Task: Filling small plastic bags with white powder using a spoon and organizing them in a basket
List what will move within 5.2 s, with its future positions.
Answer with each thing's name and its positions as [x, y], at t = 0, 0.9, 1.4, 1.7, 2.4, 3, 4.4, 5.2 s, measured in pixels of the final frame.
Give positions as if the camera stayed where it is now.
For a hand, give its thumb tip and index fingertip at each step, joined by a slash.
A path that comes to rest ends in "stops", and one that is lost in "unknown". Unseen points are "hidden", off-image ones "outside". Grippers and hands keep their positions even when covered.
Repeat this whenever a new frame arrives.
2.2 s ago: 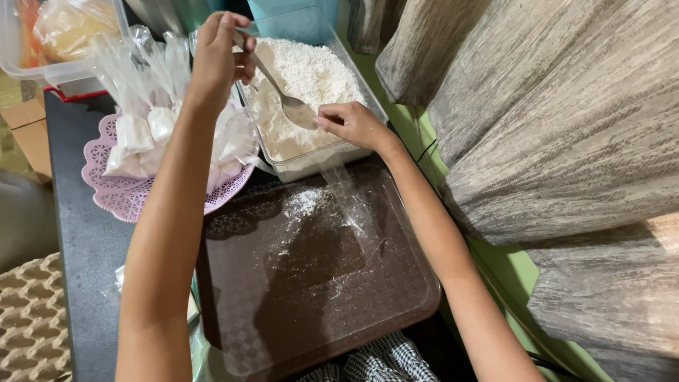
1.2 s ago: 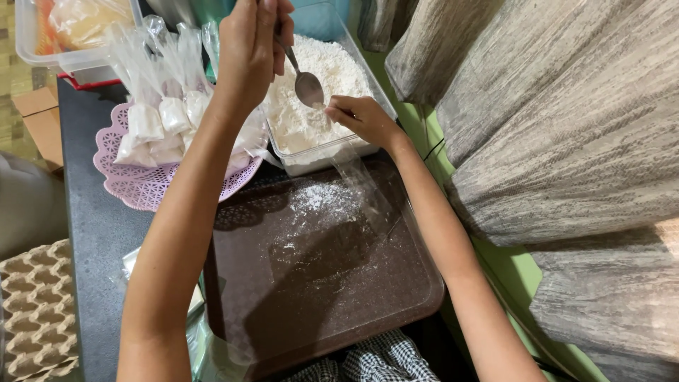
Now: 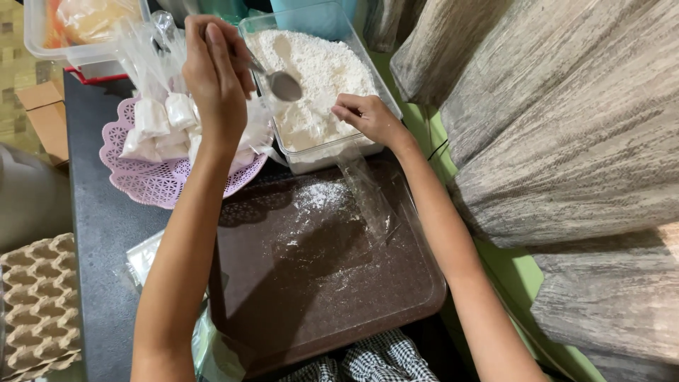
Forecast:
metal spoon: [267, 73] [270, 89] [280, 97] [267, 91] [288, 129] [263, 98] [274, 66] [297, 67]
narrow clear plastic bag: [361, 178] [354, 169] [354, 169] [355, 170] [354, 171] [355, 169] [354, 170] [357, 165]
left hand: [213, 28]/[234, 37] [202, 40]/[227, 51] [209, 52]/[232, 60] [234, 62]/[250, 68] [253, 92]/[268, 103] [196, 63]/[211, 67] outside/[241, 7] outside/[286, 14]

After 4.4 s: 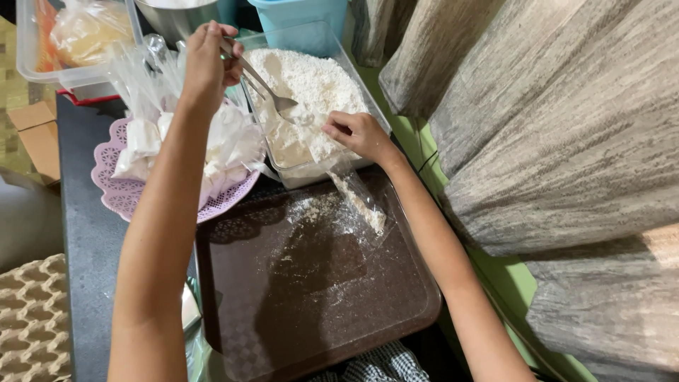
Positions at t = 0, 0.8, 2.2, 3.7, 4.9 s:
metal spoon: [266, 89] [288, 93] [260, 91] [261, 122] [260, 114]
left hand: [214, 23]/[233, 34] [258, 27]/[276, 44] [219, 42]/[239, 52] [183, 92]/[207, 94] [186, 91]/[211, 97]

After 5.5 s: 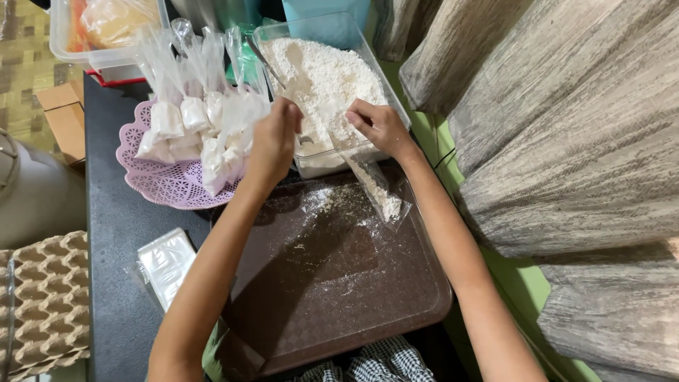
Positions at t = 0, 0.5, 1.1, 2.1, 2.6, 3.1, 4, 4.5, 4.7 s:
metal spoon: [300, 139] [301, 140] [298, 137] [299, 137] [301, 121] [299, 118] [291, 127] [279, 122] [278, 121]
left hand: [294, 112]/[300, 118] [294, 111]/[304, 122] [307, 111]/[307, 108] [299, 114]/[305, 113] [329, 118]/[327, 115] [322, 114]/[319, 109] [253, 93]/[277, 101] [238, 82]/[260, 90] [230, 82]/[255, 88]

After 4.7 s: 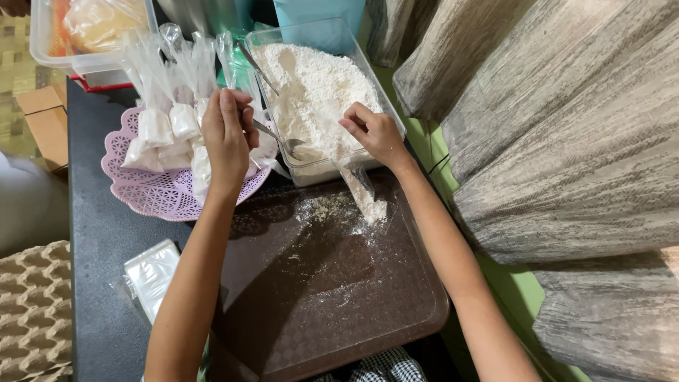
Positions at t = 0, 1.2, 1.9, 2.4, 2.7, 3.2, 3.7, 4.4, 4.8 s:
metal spoon: [272, 134] [265, 82] [283, 85] [291, 84] [280, 77] [295, 77] [308, 84] [304, 87] [280, 80]
left hand: [222, 93]/[248, 100] [187, 25]/[214, 38] [229, 6]/[256, 29] [237, 5]/[266, 23] [213, 0]/[241, 20] outside/[273, 22] [274, 30]/[297, 53] [263, 47]/[284, 63] [245, 52]/[269, 68]

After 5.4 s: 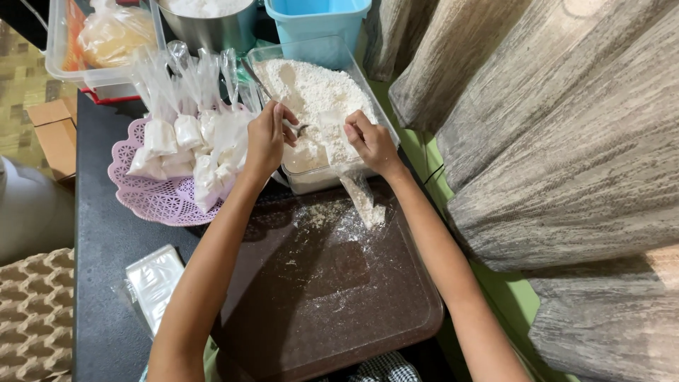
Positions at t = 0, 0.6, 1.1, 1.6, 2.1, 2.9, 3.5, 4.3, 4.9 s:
metal spoon: [296, 128] [284, 134] [280, 129] [275, 124] [268, 92] [264, 126] [277, 142] hidden hidden
left hand: [278, 104]/[294, 120] [248, 103]/[268, 115] [234, 102]/[261, 114] [209, 100]/[239, 106] [190, 57]/[221, 64] [207, 85]/[236, 93] [268, 118]/[271, 111] [334, 120]/[331, 120] [331, 124]/[326, 124]
right hand: [346, 128]/[348, 131] [344, 127]/[347, 132] [344, 128]/[345, 132] [343, 129]/[344, 133] [341, 133]/[345, 134] [351, 124]/[349, 123] [351, 127]/[350, 127] [345, 138]/[349, 126] [339, 144]/[349, 143]

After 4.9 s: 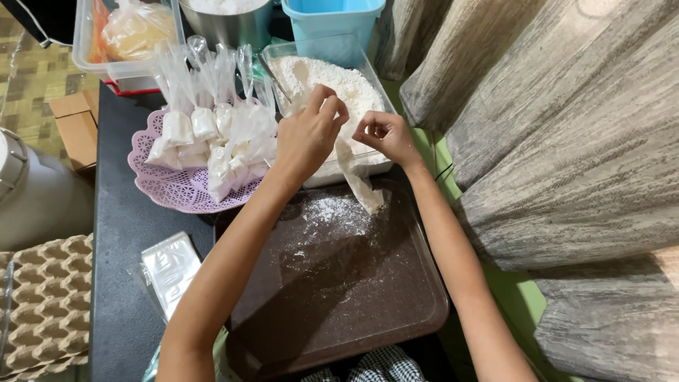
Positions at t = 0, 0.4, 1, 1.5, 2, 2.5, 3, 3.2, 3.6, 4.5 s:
metal spoon: hidden [300, 149] [304, 139] [298, 136] [298, 136] [269, 95] [277, 80] [283, 82] [299, 84] [317, 92]
left hand: [343, 113]/[339, 113] [300, 107]/[294, 95] [298, 116]/[311, 118] [280, 103]/[293, 105] [261, 101]/[276, 102] [212, 62]/[227, 62] [222, 43]/[237, 44] [230, 36]/[247, 40] [263, 28]/[280, 37] [305, 47]/[317, 60]
right hand: [350, 135]/[360, 134] [348, 128]/[353, 135] [342, 123]/[347, 121] [340, 126]/[347, 120] [342, 122]/[347, 117] [342, 123]/[348, 123] [341, 124]/[346, 122] [340, 123]/[345, 122] [341, 123]/[345, 124] [345, 115]/[348, 119]

